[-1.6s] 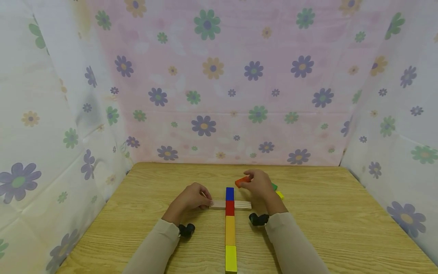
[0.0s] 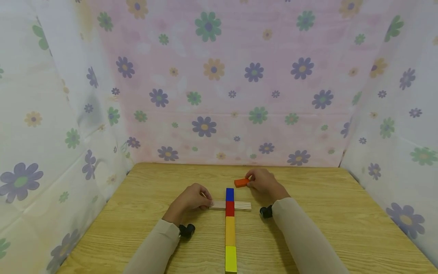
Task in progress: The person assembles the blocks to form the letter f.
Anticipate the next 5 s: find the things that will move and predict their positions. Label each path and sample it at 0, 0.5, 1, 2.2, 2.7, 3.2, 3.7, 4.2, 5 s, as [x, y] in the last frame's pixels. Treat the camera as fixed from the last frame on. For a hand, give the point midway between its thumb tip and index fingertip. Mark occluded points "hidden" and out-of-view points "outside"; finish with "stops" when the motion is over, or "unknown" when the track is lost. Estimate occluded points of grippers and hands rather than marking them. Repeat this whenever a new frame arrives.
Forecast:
right hand: [251, 182] [248, 181] [246, 183] [246, 182] [245, 181] [248, 179] [258, 175] [268, 176] [272, 186]

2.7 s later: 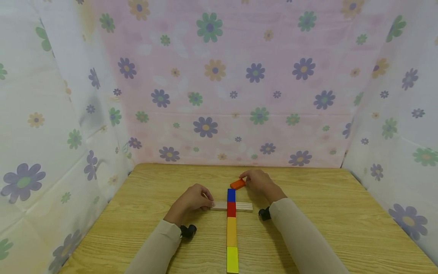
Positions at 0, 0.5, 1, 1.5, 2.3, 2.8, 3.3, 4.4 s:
small green square block: hidden hidden hidden [272, 190] [273, 188] [275, 192] [269, 200] [262, 197]
right hand: [247, 181] [249, 180] [259, 175] [269, 176] [273, 187] [276, 193] [267, 191] [262, 187]

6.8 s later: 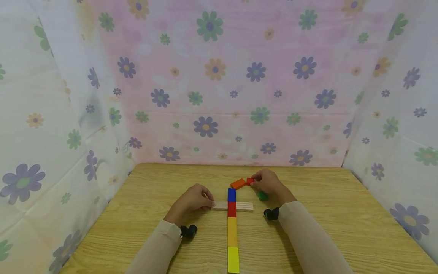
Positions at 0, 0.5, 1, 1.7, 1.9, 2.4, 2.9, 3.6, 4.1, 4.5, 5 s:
small green square block: [263, 196] [263, 196] [263, 196] [263, 196] [263, 196] [263, 195] [263, 195] [262, 193] [261, 190] stops
right hand: [255, 181] [256, 181] [258, 179] [267, 186] [269, 189] [268, 196] [268, 196] [268, 192] [268, 189] stops

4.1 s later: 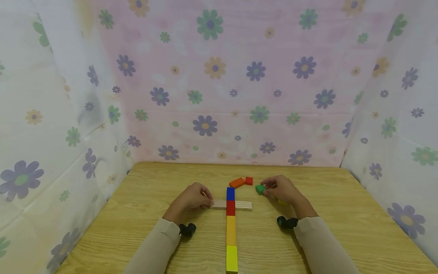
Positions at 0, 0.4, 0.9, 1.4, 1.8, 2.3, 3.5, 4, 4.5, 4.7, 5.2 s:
right hand: [267, 188] [265, 187] [264, 186] [265, 186] [264, 185] [264, 185] [266, 184] [273, 187] [280, 190] [281, 193] [283, 198]

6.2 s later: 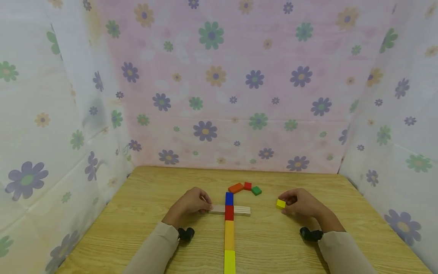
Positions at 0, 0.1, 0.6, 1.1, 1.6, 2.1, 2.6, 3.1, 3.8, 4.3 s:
small yellow square block: [281, 204] [281, 204] [280, 203] [277, 200] [272, 199] [266, 198] [262, 197] stops
right hand: [284, 205] [284, 205] [283, 204] [280, 202] [277, 200] [271, 199] [268, 199] stops

